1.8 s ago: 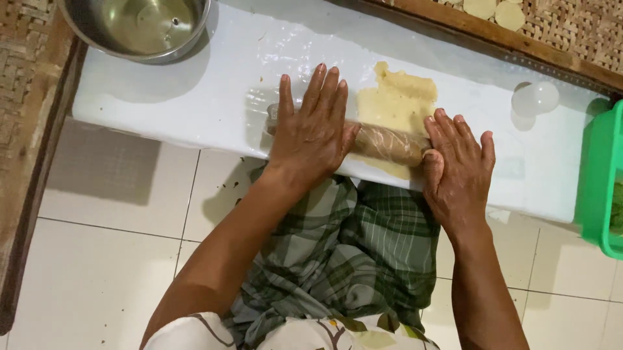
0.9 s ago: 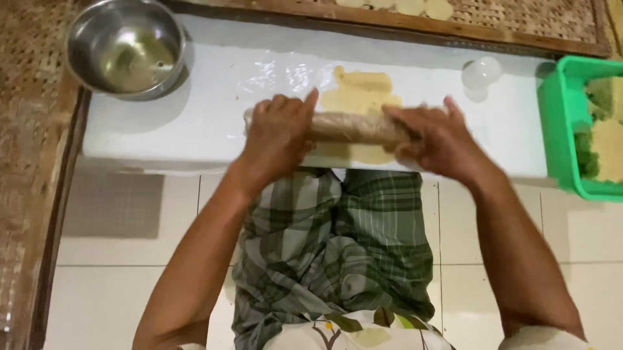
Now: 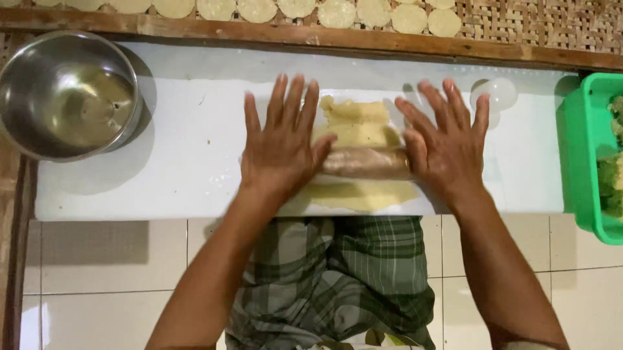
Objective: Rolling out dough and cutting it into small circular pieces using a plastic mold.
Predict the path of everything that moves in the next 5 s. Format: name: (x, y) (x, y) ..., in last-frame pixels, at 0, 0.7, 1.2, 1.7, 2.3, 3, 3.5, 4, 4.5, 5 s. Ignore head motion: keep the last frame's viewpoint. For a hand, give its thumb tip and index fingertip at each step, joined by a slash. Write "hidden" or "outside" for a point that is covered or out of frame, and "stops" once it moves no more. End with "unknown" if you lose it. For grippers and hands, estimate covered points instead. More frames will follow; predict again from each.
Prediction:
plastic-wrapped wooden rolling pin: (354, 162) (348, 113) (344, 135) (350, 156) (361, 191) (348, 198) (350, 121) (349, 131) (349, 135) (343, 140)
left hand: (333, 137)/(311, 84) (284, 37)/outside (279, 83)/(319, 26) (316, 135)/(310, 83) (335, 205)/(318, 163) (298, 204)/(305, 166) (299, 41)/outside (272, 74)/(306, 21) (303, 96)/(297, 46) (309, 99)/(305, 51)
right hand: (411, 130)/(400, 103) (388, 46)/(395, 39) (389, 81)/(387, 40) (399, 118)/(394, 84) (407, 193)/(425, 149) (393, 215)/(403, 180) (412, 68)/(423, 41) (399, 82)/(400, 44) (405, 89)/(403, 52) (406, 115)/(399, 81)

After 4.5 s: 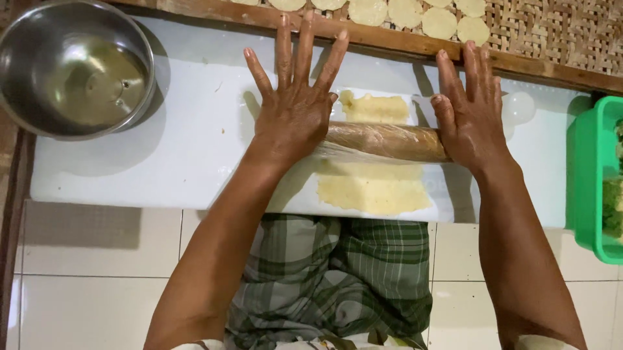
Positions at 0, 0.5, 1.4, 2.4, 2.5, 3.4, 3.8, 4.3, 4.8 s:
plastic-wrapped wooden rolling pin: (374, 140) (368, 144) (355, 124) (346, 131) (345, 132) (353, 134) (349, 134) (340, 148) (343, 161)
left hand: (330, 92)/(337, 40) (338, 97)/(345, 46) (357, 80)/(363, 19) (342, 104)/(329, 64) (339, 106)/(325, 69) (359, 97)/(351, 50) (347, 101)/(356, 47) (316, 135)/(302, 88) (314, 179)/(307, 121)
right hand: (439, 98)/(441, 58) (438, 126)/(434, 89) (405, 123)/(403, 82) (391, 154)/(410, 111) (386, 156)/(407, 113) (401, 173)/(400, 124) (393, 156)/(394, 112) (366, 195)/(378, 142) (377, 193)/(371, 143)

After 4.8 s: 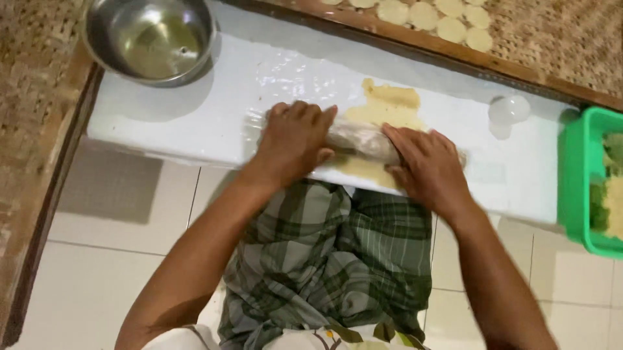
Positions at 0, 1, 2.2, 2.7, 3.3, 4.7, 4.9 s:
plastic-wrapped wooden rolling pin: (360, 140) (372, 155) (367, 151) (374, 166) (378, 122) (383, 111) (382, 97)
left hand: (334, 154)/(333, 102) (346, 116)/(336, 74) (334, 138)/(327, 101) (334, 169)/(336, 123) (367, 71)/(373, 19) (348, 120)/(362, 77) (368, 96)/(363, 48)
right hand: (388, 173)/(386, 125) (401, 127)/(394, 104) (405, 143)/(402, 113) (409, 199)/(422, 154) (422, 91)/(428, 58) (413, 136)/(420, 92) (415, 98)/(425, 61)

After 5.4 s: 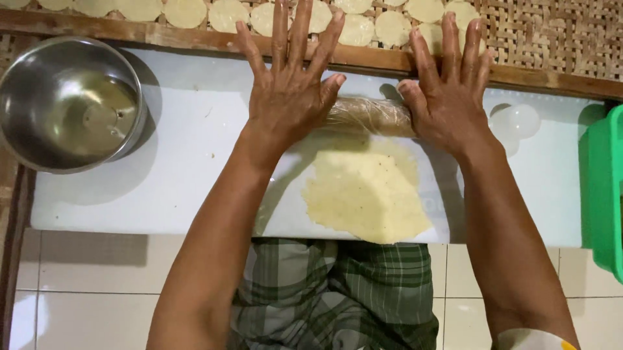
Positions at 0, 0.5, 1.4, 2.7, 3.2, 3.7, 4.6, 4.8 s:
plastic-wrapped wooden rolling pin: (366, 117) (372, 163) (370, 187) (513, 183) stops
small translucent plastic cup mold: (517, 122) (517, 122) (517, 122) (517, 122) (543, 107) (332, 153) stops
left hand: (345, 80)/(342, 22) (335, 191)/(321, 142) (343, 182)/(326, 138) (264, 169)/(274, 126) (265, 169)/(276, 128) (266, 167)/(271, 129) (272, 166)/(280, 132) (270, 166)/(279, 131)
right hand: (402, 85)/(415, 34) (403, 188)/(418, 135) (399, 181)/(408, 139) (542, 156)/(551, 125) (521, 122)/(539, 93) (340, 168)/(322, 136) (341, 161)/(317, 131) (341, 162)/(317, 132)

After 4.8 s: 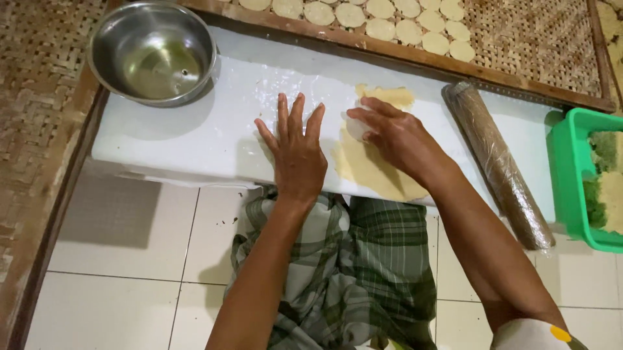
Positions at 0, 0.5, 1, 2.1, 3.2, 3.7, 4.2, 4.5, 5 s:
small translucent plastic cup mold: (360, 126) (361, 126) (378, 120) (362, 129) (415, 135) (396, 131) stops
left hand: (306, 140)/(319, 109) (307, 140)/(320, 112) (310, 145)/(323, 116) (310, 140)/(322, 119) (311, 142)/(326, 120) stops
right hand: (367, 139)/(350, 111) (367, 140)/(347, 110) (383, 132)/(369, 103) (365, 143)/(351, 113) (414, 150)/(407, 119) (397, 146)/(387, 114) stops

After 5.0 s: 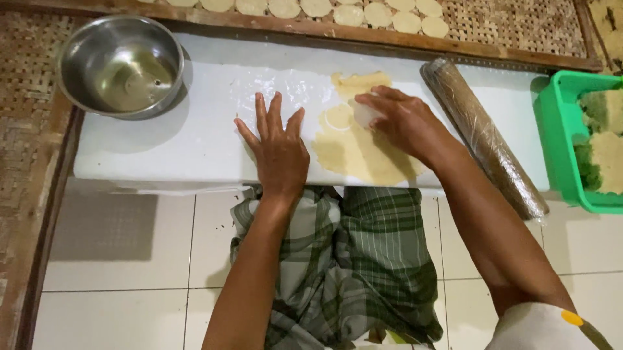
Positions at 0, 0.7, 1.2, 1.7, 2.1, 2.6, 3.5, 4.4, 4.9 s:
small translucent plastic cup mold: (367, 113) (367, 113) (439, 89) (373, 133) (337, 140) (333, 140) (337, 144) (376, 141) (366, 140)
right hand: (375, 126)/(359, 97) (373, 124)/(356, 96) (436, 104)/(438, 67) (376, 147)/(364, 115) (343, 154)/(324, 125) (341, 153)/(321, 128) (344, 154)/(323, 128) (378, 155)/(366, 125) (369, 152)/(355, 124)

